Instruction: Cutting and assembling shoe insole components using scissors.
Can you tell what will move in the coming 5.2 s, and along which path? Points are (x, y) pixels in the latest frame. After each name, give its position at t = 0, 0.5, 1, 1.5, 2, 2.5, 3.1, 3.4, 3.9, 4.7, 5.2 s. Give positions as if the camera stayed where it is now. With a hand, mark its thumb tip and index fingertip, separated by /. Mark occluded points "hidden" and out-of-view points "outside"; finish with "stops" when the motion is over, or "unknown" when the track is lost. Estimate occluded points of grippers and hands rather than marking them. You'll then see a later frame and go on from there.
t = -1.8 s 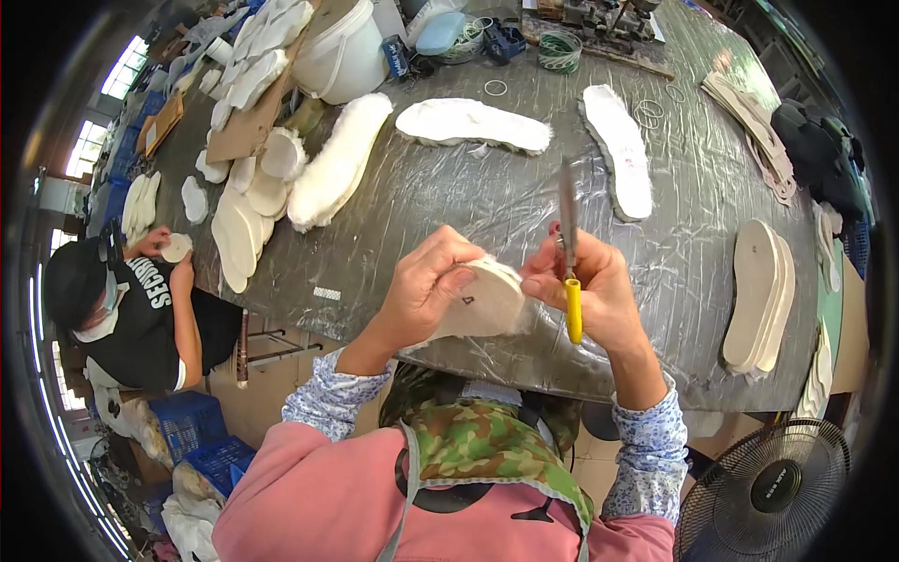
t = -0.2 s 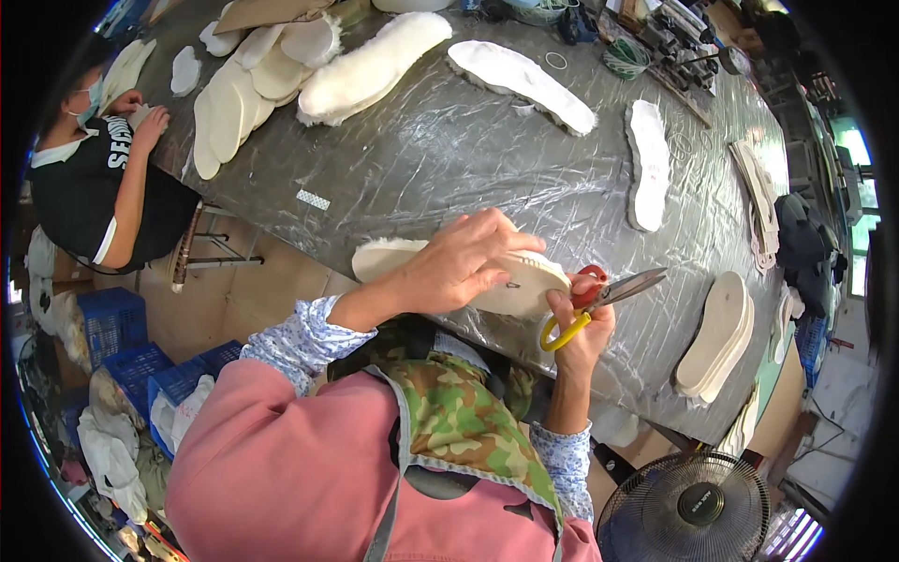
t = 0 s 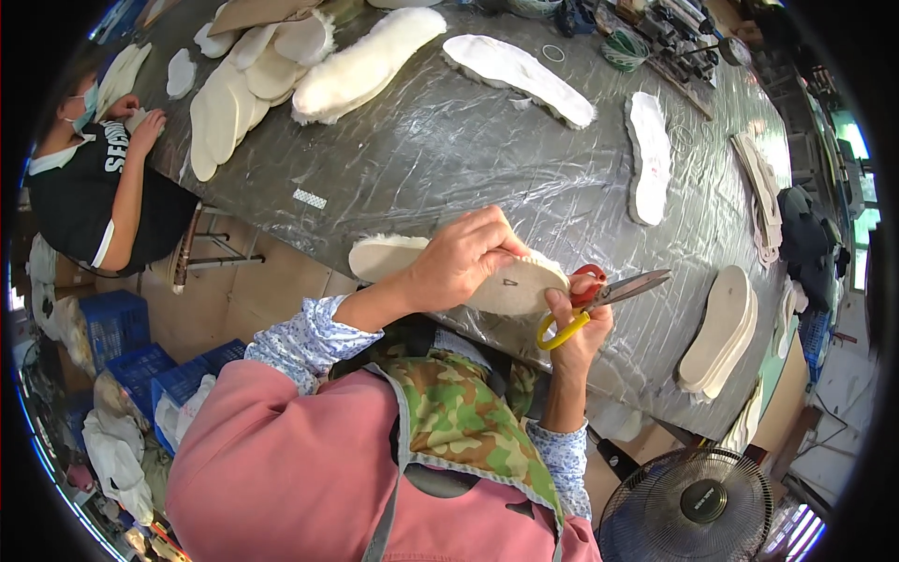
beige fleece-lined insole: (485, 285) (471, 271) (470, 272) (471, 272) (468, 277) (482, 293) (485, 281) (486, 288) (489, 286) (494, 290) (497, 288)
scissors with red and yellow handles: (597, 302) (598, 310) (609, 323) (620, 324) (585, 319) (592, 324) (551, 322) (546, 317) (541, 318) (549, 316) (553, 317)
left hand: (503, 258)/(525, 243) (413, 259)/(425, 221) (376, 263)/(371, 252) (377, 260)/(370, 228) (457, 255)/(478, 230) (516, 275)/(533, 263) (500, 251)/(511, 237) (499, 257)/(508, 244) (497, 251)/(506, 239) (506, 260)/(512, 246) (511, 261)/(518, 250)
right hand: (545, 293)/(571, 292) (558, 297)/(580, 296) (574, 309)/(597, 311) (580, 313)/(598, 314) (547, 313)/(567, 313) (549, 317)/(573, 309) (508, 345)/(570, 317) (500, 341)/(559, 314) (500, 345)/(543, 325) (505, 342)/(554, 320) (512, 344)/(563, 329)

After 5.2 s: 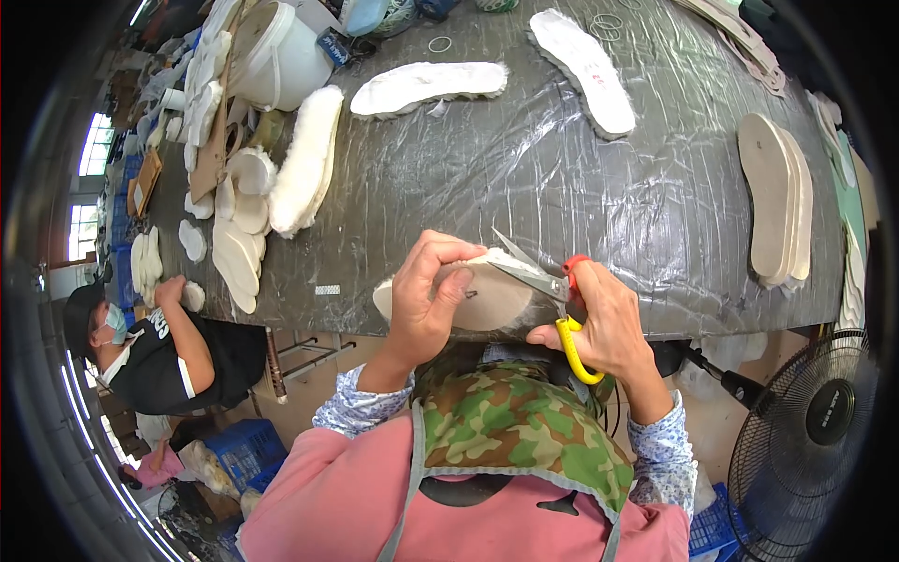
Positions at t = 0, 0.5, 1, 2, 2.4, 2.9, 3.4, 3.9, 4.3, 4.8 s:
beige fleece-lined insole: (466, 298) (463, 292) (462, 283) (457, 282) (475, 272) (455, 275) (464, 283) (461, 281) (473, 272) (481, 270)
scissors with red and yellow handles: (558, 291) (564, 293) (567, 287) (569, 275) (578, 230) (535, 220) (581, 218) (609, 244) (618, 246) (598, 170)
left hand: (466, 267)/(470, 252) (461, 261)/(468, 247) (460, 260)/(471, 243) (503, 272)/(507, 255) (454, 236)/(461, 209) (439, 296)/(425, 250) (396, 309)/(366, 271) (395, 308)/(389, 299) (401, 304)/(391, 288) (431, 279)/(428, 244)
right hand: (526, 337)/(577, 296) (534, 337)/(581, 294) (538, 323)/(588, 301) (532, 284)/(560, 275) (564, 246)/(576, 241) (539, 237)/(541, 213) (564, 242)/(571, 228) (578, 259)/(589, 246) (583, 255)/(597, 241) (605, 194)/(613, 176)

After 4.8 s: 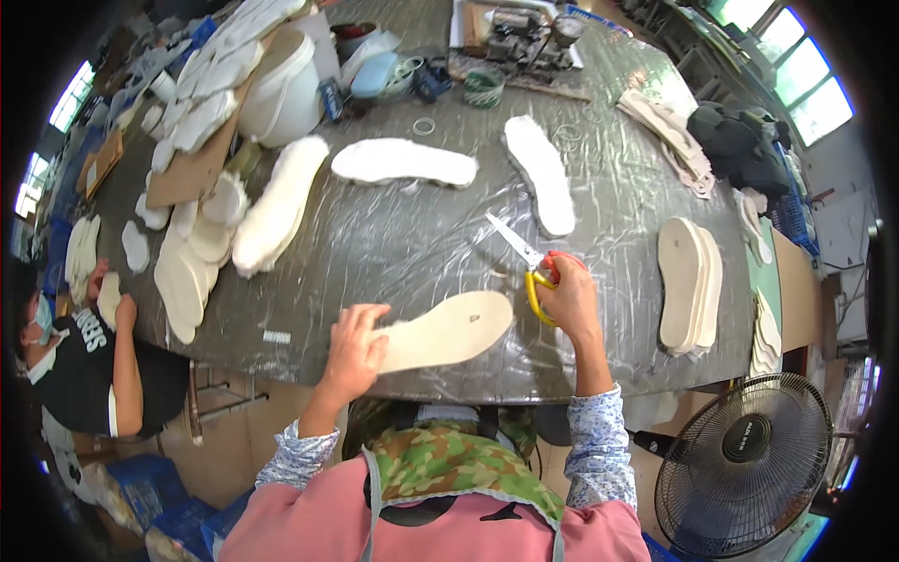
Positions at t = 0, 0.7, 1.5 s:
beige fleece-lined insole: (428, 337) (416, 308) (687, 284)
scissors with red and yellow handles: (535, 261) (587, 160) (610, 174)
left hand: (383, 340)/(384, 309) (406, 300)/(405, 284) (446, 295)/(449, 302)
right hand: (540, 282)/(548, 268) (589, 169)/(600, 162) (687, 267)/(691, 248)

